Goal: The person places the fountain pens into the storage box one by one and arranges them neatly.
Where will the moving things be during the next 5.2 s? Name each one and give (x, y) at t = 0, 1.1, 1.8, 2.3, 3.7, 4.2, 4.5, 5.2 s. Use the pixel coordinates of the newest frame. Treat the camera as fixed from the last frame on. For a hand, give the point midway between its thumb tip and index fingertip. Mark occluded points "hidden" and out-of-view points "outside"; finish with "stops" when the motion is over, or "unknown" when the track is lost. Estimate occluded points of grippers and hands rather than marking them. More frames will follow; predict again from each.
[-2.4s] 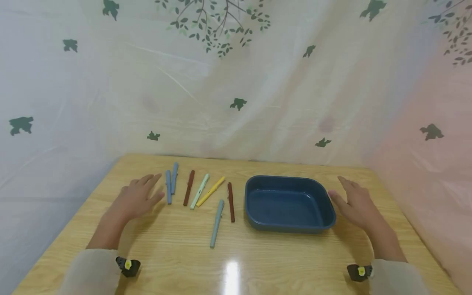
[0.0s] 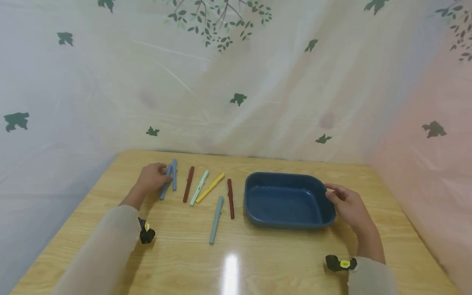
blue fountain pen: (166, 183) (164, 171) (182, 163) (200, 160) (252, 166) (274, 176) (281, 181) (296, 199)
left hand: (169, 172) (169, 163) (187, 155) (206, 151) (260, 159) (282, 168) (289, 174) (301, 191)

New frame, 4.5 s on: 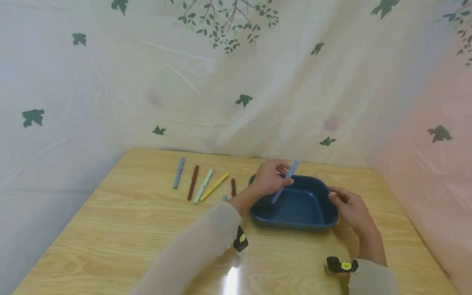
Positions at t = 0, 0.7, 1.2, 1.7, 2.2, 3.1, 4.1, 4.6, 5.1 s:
blue fountain pen: (285, 182) (300, 199) (302, 202) (309, 205) stops
left hand: (293, 175) (304, 192) (306, 196) (311, 202) (311, 202) (310, 199) (301, 178) (290, 166) (260, 158)

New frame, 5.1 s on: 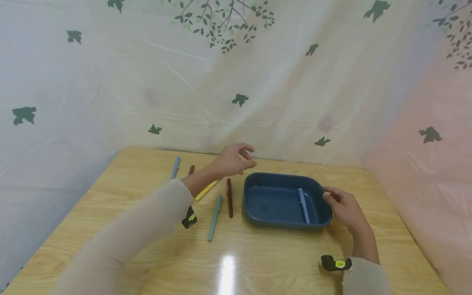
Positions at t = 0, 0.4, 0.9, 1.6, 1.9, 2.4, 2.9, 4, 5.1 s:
blue fountain pen: (175, 171) (175, 171) (175, 171) (175, 171) (175, 172) (173, 171) (173, 169) (182, 157) (220, 159)
left hand: (256, 158) (228, 158) (195, 159) (175, 164) (178, 166) (178, 168) (177, 167) (187, 154) (226, 155)

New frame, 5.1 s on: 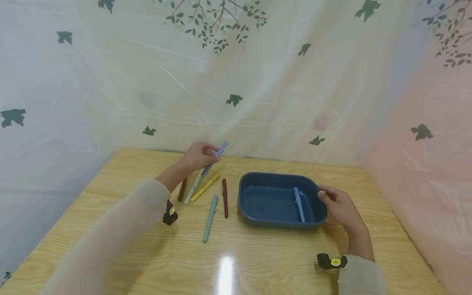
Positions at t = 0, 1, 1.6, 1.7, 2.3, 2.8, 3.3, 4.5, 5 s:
blue fountain pen: (214, 159) (242, 165) (255, 171) (258, 172) (279, 191) (285, 199) (285, 202) (292, 205) (293, 204)
left hand: (220, 155) (248, 162) (261, 167) (264, 168) (284, 186) (288, 195) (288, 200) (292, 202) (293, 202)

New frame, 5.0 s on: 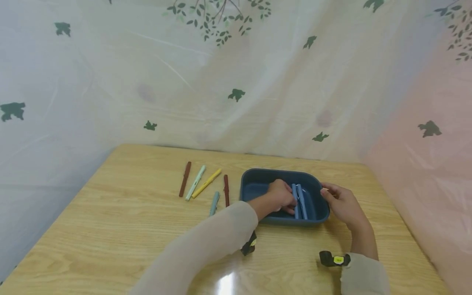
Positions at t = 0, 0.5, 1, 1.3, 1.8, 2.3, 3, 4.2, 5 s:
left hand: (295, 199) (297, 200) (296, 198) (295, 191) (292, 183) (280, 176) (248, 169) (196, 166) (189, 174)

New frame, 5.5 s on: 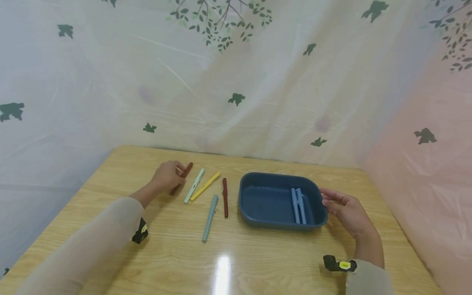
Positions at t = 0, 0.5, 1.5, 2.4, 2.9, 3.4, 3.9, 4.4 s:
dark red fountain pen: (181, 179) (179, 176) (183, 168) (195, 164) (205, 163) (216, 164) (231, 163) (244, 167)
left hand: (186, 176) (182, 173) (186, 165) (198, 160) (208, 160) (219, 160) (234, 160) (247, 163)

